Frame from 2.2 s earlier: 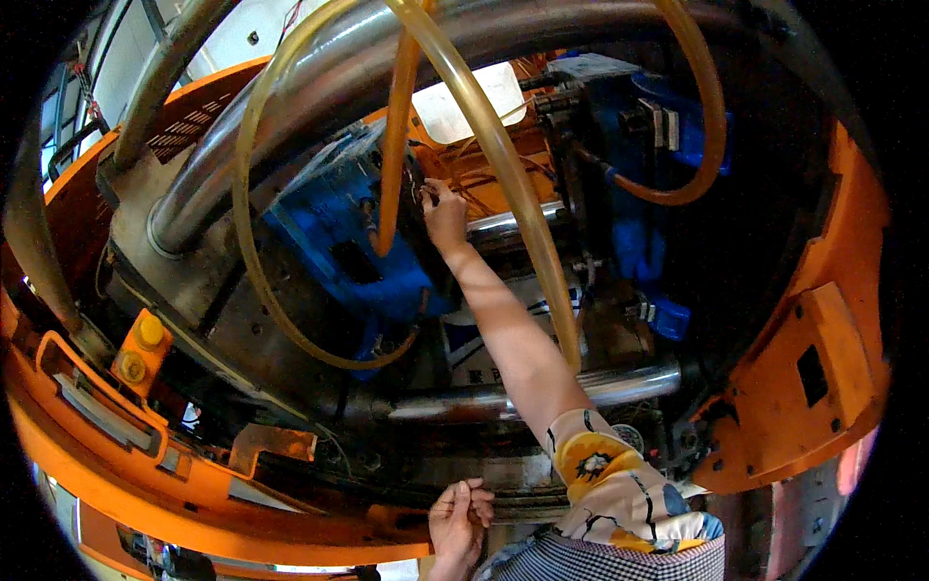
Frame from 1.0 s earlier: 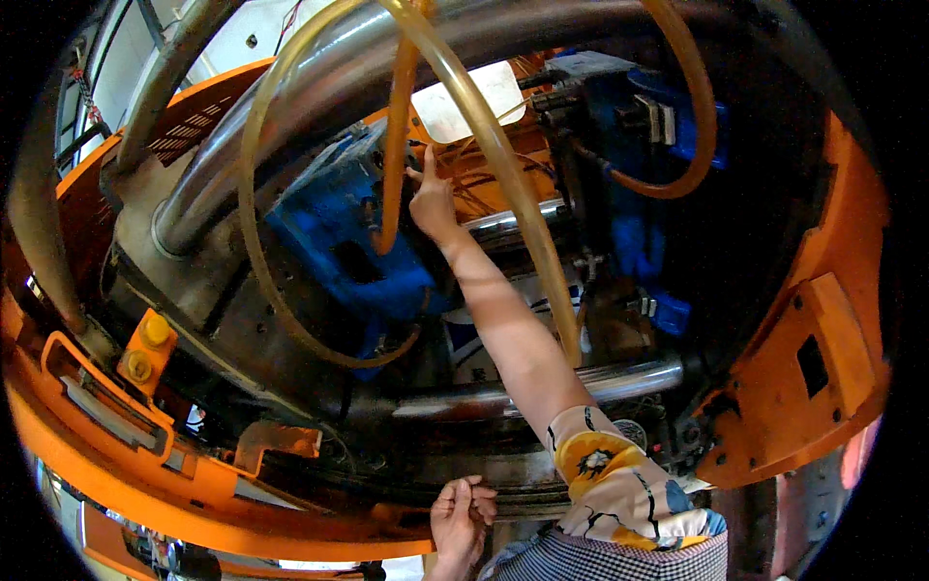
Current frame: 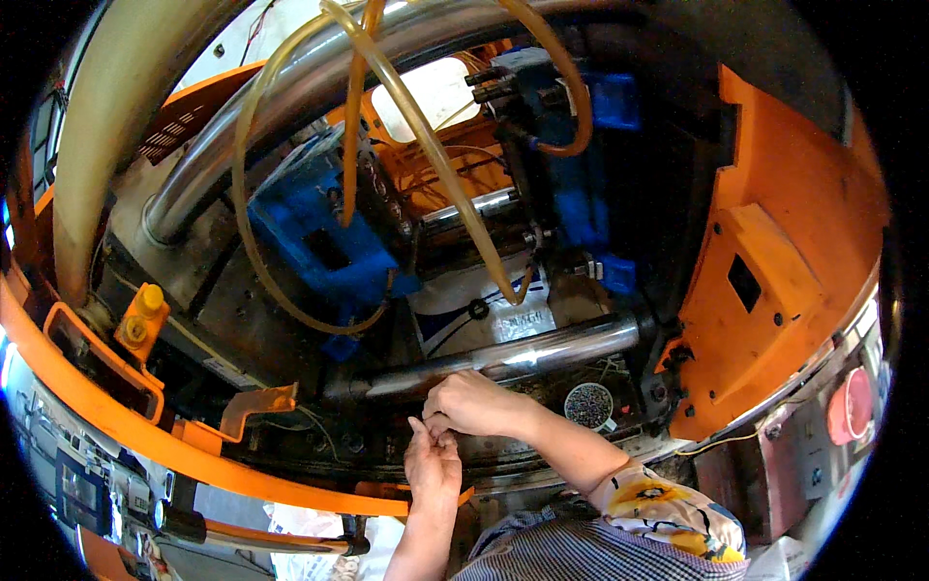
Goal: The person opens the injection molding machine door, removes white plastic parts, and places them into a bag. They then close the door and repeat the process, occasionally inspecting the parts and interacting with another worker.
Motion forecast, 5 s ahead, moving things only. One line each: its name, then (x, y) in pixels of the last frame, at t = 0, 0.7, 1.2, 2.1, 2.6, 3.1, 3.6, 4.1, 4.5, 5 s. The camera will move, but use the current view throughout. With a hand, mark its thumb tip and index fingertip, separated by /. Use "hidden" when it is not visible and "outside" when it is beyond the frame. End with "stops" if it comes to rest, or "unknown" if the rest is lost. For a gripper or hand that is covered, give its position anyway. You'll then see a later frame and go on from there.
orange sliding machine door: (174, 458) (174, 458) (174, 458) (174, 458) (174, 458) (179, 396) (229, 418) (290, 299) (376, 314) (454, 378)
left hand: (409, 421)/(429, 417) (428, 446)/(453, 444) (425, 444)/(450, 441) (439, 444)/(464, 446) (469, 485)/(473, 475) (350, 539)/(313, 531) (358, 538)/(354, 526) (546, 537)/(531, 537) (699, 490)/(690, 491) (784, 455)/(765, 445)
right hand: (438, 423)/(434, 414) (388, 187)/(389, 185) (389, 188)/(392, 187) (391, 202)/(386, 188) (398, 205)/(386, 189) (406, 197)/(404, 178) (552, 488)/(558, 485) (561, 516)/(575, 509) (621, 509)/(620, 496) (586, 528)/(580, 520)

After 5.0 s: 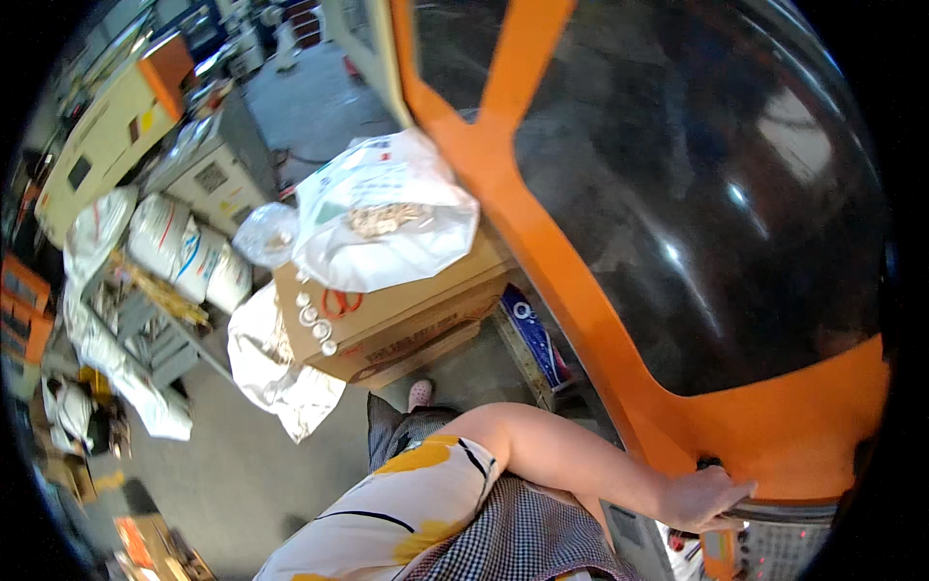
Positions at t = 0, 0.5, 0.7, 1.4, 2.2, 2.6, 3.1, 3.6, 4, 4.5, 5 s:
orange sliding machine door: (653, 232) (529, 126) stops
white plastic runner with round parts: (315, 322) (315, 322) (318, 326) (268, 318) (278, 320) (306, 323) (261, 324) (274, 328) (288, 307) (338, 311) (342, 314)
left hand: (731, 527)/(739, 499) (349, 331)/(346, 326) (312, 337)/(310, 326) (261, 330)/(263, 334) (277, 345)/(276, 339) (296, 322)/(306, 330) (277, 338)/(290, 336) (289, 345)/(295, 337) (296, 329)/(305, 335) (314, 325)/(313, 317) (318, 327)/(317, 328)
right hand: (549, 418)/(553, 409) (434, 393)/(447, 392) (398, 378)/(409, 373) (308, 289)/(300, 265) (380, 252)/(378, 256) (301, 297)/(292, 285) (284, 332)/(268, 330) (292, 340)/(267, 335) (309, 319)/(320, 325) (327, 310)/(330, 320) (344, 301)/(345, 313)

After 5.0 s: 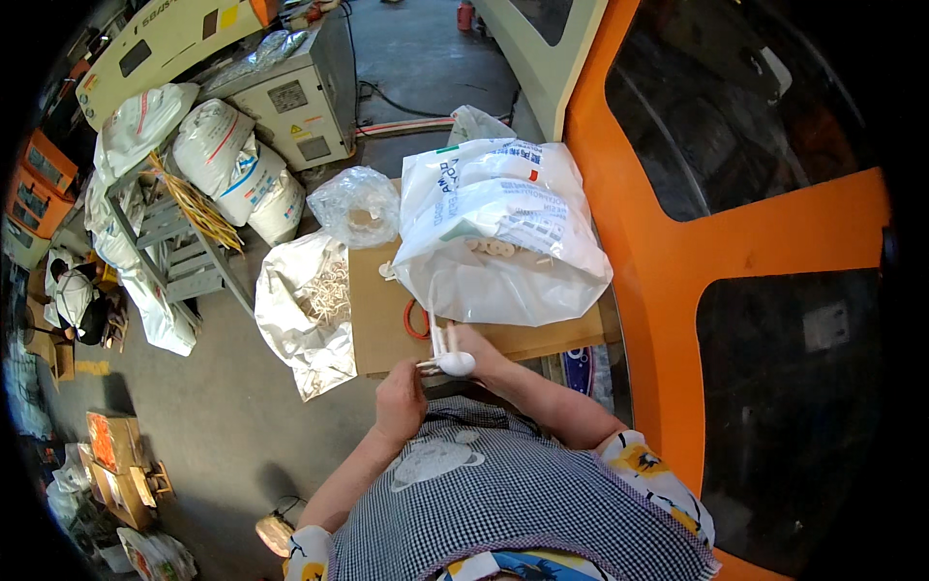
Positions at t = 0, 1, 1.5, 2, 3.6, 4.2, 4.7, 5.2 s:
white plastic runner with round parts: (441, 356) (335, 353) (380, 360) (362, 377) hidden hidden hidden hidden
small white plastic parts: (388, 270) (388, 270) (388, 270) (388, 270) hidden (390, 268) (473, 319) (445, 323)
left hand: (412, 369)/(411, 369) (323, 366)/(325, 363) (369, 365)/(371, 364) (361, 383)/(365, 388) (403, 276)/(397, 252) (392, 273)/(390, 266) (470, 295)/(475, 297) (450, 307)/(454, 308)
right hand: (442, 333)/(437, 344) (492, 279)/(488, 281) (386, 366)/(366, 341) (392, 394)/(396, 381) (498, 286)/(500, 271) (492, 321)/(490, 311) (496, 340)/(498, 331) (532, 344)/(531, 335)

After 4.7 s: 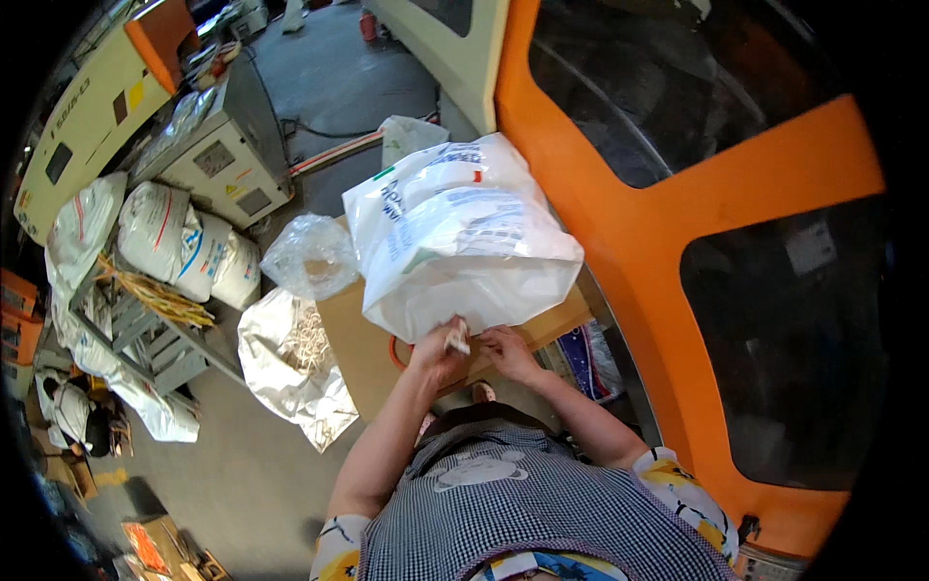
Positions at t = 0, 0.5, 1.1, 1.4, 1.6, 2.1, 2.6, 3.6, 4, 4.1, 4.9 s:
orange sliding machine door: (718, 240) (718, 240) (718, 240) (718, 240) (718, 240) (855, 272) (844, 212) (812, 113) hidden hidden hidden
white plastic runner with round parts: hidden hidden hidden hidden hidden hidden hidden hidden (813, 224) (812, 219) (822, 246)
small white plastic parts: (457, 338) (434, 352) hidden hidden hidden hidden hidden hidden hidden hidden hidden
left hand: (448, 314)/(453, 314) (432, 333)/(435, 332) (375, 289)/(360, 274) (347, 292)/(334, 280) (336, 289)/(319, 283) (610, 349)/(616, 320) (746, 459)/(763, 420) (688, 233)/(673, 248) (678, 229)/(664, 243) (679, 231)/(665, 246) (689, 237)/(676, 246)
right hand: (486, 349)/(485, 340) (522, 342)/(519, 333) (554, 385)/(557, 372) (698, 483)/(719, 485) (747, 552)/(754, 558) (754, 525)/(751, 506) (726, 475)/(755, 477) (812, 295)/(812, 289) (816, 243)/(812, 238) (817, 240)/(813, 233) (829, 262)/(823, 257)

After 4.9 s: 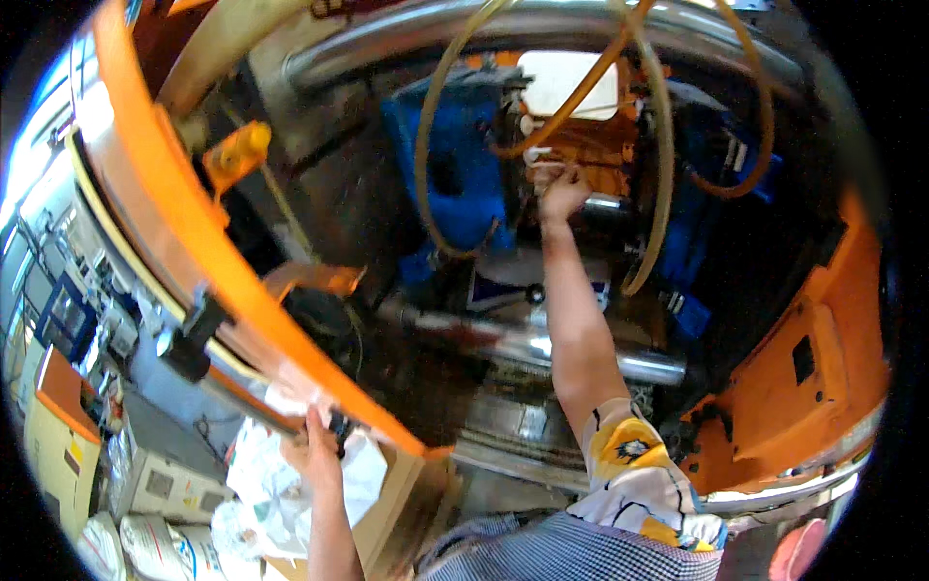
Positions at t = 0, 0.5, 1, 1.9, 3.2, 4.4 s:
white plastic runner with round parts: (541, 167) (383, 554) (322, 567) hidden hidden hidden
left hand: (308, 413)/(309, 426) (224, 535)/(230, 532) (254, 572)/(260, 574) (522, 462)/(513, 467) (490, 378)/(512, 385) (485, 390)/(494, 379)
right hand: (564, 167)/(558, 170) (411, 536)/(407, 535) (331, 572)/(322, 561) (605, 423)/(603, 417) (533, 213)/(533, 207) (513, 209)/(526, 184)

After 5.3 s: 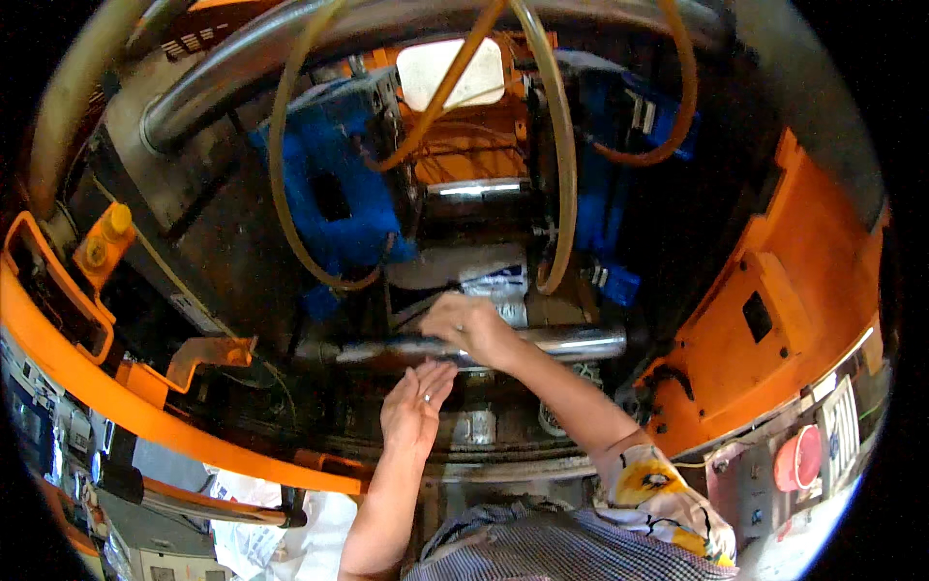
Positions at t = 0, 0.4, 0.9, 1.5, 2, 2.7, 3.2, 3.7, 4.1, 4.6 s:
small metal insert: (427, 397) (427, 421) (423, 424) (426, 421) (431, 372) (421, 194) hidden hidden hidden hidden
left hand: (413, 368)/(436, 365) (413, 394)/(436, 393) (409, 398)/(433, 397) (410, 397)/(426, 399) (421, 372)/(440, 389) (401, 389)/(427, 398) (408, 407)/(431, 420) (402, 410)/(424, 423) (399, 412)/(421, 425) (394, 426)/(414, 431)
right hand: (439, 322)/(436, 318) (431, 175)/(433, 163) (424, 167)/(425, 153) (433, 186)/(435, 162) (446, 386)/(437, 372) (433, 191)/(432, 181) (419, 144)/(418, 140) (415, 145)/(414, 128) (417, 152)/(424, 125) (405, 167)/(420, 133)

